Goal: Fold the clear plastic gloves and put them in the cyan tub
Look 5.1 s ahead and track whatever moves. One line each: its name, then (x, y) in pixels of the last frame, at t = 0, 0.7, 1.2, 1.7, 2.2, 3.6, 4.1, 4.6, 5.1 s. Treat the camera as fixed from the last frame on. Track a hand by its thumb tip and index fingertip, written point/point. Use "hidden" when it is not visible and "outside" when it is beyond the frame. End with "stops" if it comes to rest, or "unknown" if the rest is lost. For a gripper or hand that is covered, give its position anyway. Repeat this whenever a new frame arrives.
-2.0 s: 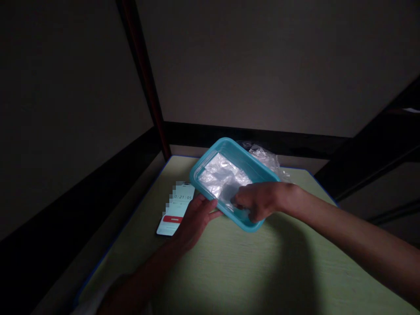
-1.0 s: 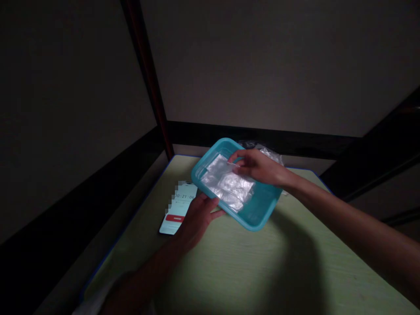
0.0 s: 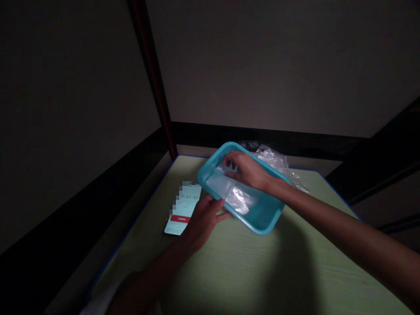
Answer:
cyan plastic tub: (243, 187) (246, 189) (242, 186) (235, 179) (198, 160) (184, 162) stops
folded clear plastic glove: (233, 188) (235, 186) (232, 186) (227, 182) (199, 164) (187, 161) stops
clear plastic glove: hidden hidden hidden hidden hidden (252, 188) (265, 231) (256, 237) (255, 237)
left hand: (229, 199)/(228, 195) (229, 199)/(229, 194) (226, 197)/(224, 191) (221, 192)/(218, 188) (195, 177)/(190, 180) (213, 196)/(212, 192) (232, 218)/(233, 209) (221, 225)/(229, 206) (241, 239)/(246, 224)
right hand: (226, 175)/(223, 169) (228, 201)/(219, 193) (230, 196)/(218, 191) (237, 172)/(225, 173) (251, 167)/(244, 169) (268, 217)/(249, 203) (253, 270)/(234, 259) (269, 230)/(255, 216) (250, 242)/(244, 214)

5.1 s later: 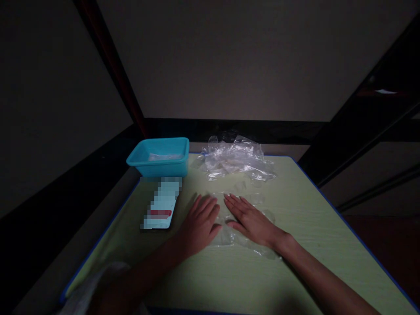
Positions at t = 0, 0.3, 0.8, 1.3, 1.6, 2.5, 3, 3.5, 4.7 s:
clear plastic glove: (231, 220) (231, 221) (234, 229) (233, 224) (230, 215) (231, 219) (241, 234) (241, 237) (239, 240)
left hand: (218, 224)/(223, 211) (205, 207)/(208, 193) (213, 215)/(219, 205) (206, 204)/(207, 185) (205, 200)/(207, 202) (200, 213)/(201, 218) (192, 225)/(200, 231) (208, 211)/(209, 207) (223, 220)/(222, 200)
right hand: (226, 225)/(221, 202) (229, 223)/(224, 202) (242, 208)/(232, 186) (248, 195)/(248, 197) (255, 189)/(256, 195) (236, 265)/(243, 270) (246, 205)/(248, 203) (242, 206)/(245, 209) (230, 214)/(220, 200)

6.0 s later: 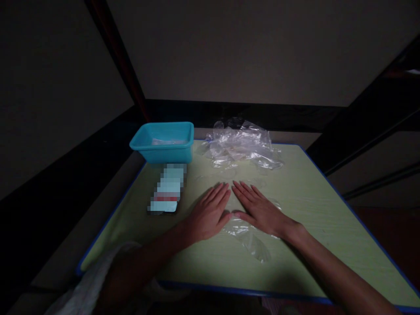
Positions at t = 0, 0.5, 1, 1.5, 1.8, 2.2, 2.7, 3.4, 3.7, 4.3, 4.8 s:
clear plastic glove: (240, 212) (240, 212) (240, 212) (240, 212) (240, 212) (246, 204) (245, 206) (242, 201) stops
left hand: (231, 214)/(231, 191) (232, 221)/(231, 195) (228, 217)/(228, 193) (228, 217)/(229, 194) (230, 209)/(236, 204) (235, 228)/(246, 218) (232, 237)/(245, 221) (233, 234)/(246, 222) (233, 228)/(245, 216) (237, 230)/(243, 232) (228, 226)/(234, 234)
right hand: (232, 216)/(230, 189) (234, 219)/(230, 190) (246, 235)/(234, 196) (271, 264)/(241, 208) (277, 270)/(269, 262) unknown

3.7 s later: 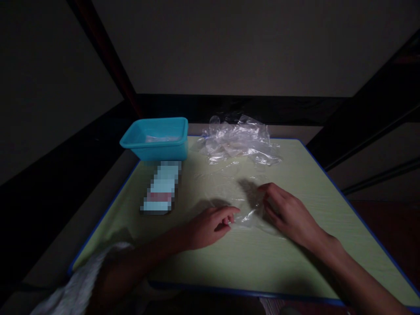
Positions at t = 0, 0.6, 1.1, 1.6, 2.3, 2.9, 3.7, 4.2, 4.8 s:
clear plastic glove: (236, 199) (236, 197) (236, 198) (236, 199) (237, 202) (241, 208) (238, 207) (237, 212) (236, 212)
left hand: (227, 227)/(240, 215) (232, 229)/(238, 231) (222, 226)/(229, 233) (214, 221)/(218, 232) (212, 222)/(233, 222) (215, 222)/(234, 216) (205, 198)/(216, 193) (207, 196)/(214, 192) (213, 198)/(221, 181)
right hand: (267, 203)/(257, 198) (244, 220)/(246, 219) (251, 208)/(250, 212) (252, 209)/(249, 213) (263, 209)/(248, 210) (270, 193)/(251, 192) (244, 170)/(241, 164) (247, 200)/(240, 200) (232, 209)/(227, 186)

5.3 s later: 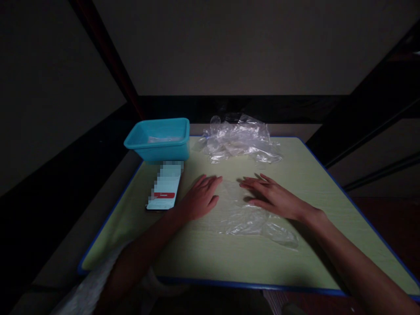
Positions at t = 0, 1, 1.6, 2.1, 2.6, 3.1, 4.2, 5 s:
clear plastic glove: (240, 210) (244, 217) (254, 228) (250, 228) (246, 223) (244, 224) (244, 214) (246, 217)
left hand: (216, 196)/(223, 182) (223, 213)/(227, 217) (245, 260)/(251, 261) (217, 206)/(230, 206) (214, 205)/(226, 206) (213, 210)/(225, 213) (210, 230)/(228, 216) (225, 224)/(229, 220)
right hand: (247, 203)/(239, 187) (258, 191)/(247, 185) (243, 201)/(225, 191) (262, 192)/(246, 189) (262, 203)/(250, 201) (287, 275)/(283, 274) (291, 245)/(281, 249) (287, 253)/(275, 241)

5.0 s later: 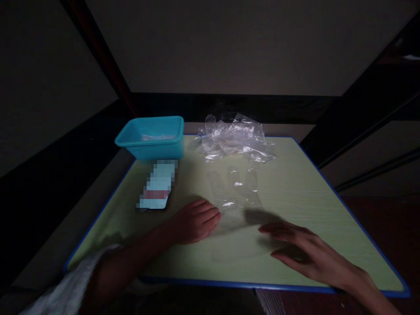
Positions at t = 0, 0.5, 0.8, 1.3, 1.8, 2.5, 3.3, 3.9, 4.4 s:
clear plastic glove: (238, 216) (240, 218) (238, 218) (239, 219) (239, 218) (238, 211) (233, 192) (233, 189) (231, 188)
left hand: (217, 223)/(221, 219) (217, 222)/(220, 221) (217, 223)/(220, 221) (217, 222)/(220, 221) (217, 222)/(219, 220) (213, 212)/(223, 215) (213, 198)/(213, 195) (214, 197)/(211, 188) (212, 195)/(208, 182)
right hand: (277, 252)/(266, 240) (270, 232)/(254, 216) (268, 227)/(250, 221) (267, 227)/(251, 215) (261, 224)/(243, 211) (258, 217)/(240, 211) (251, 195)/(242, 193) (257, 201)/(257, 186) (259, 203)/(256, 189)

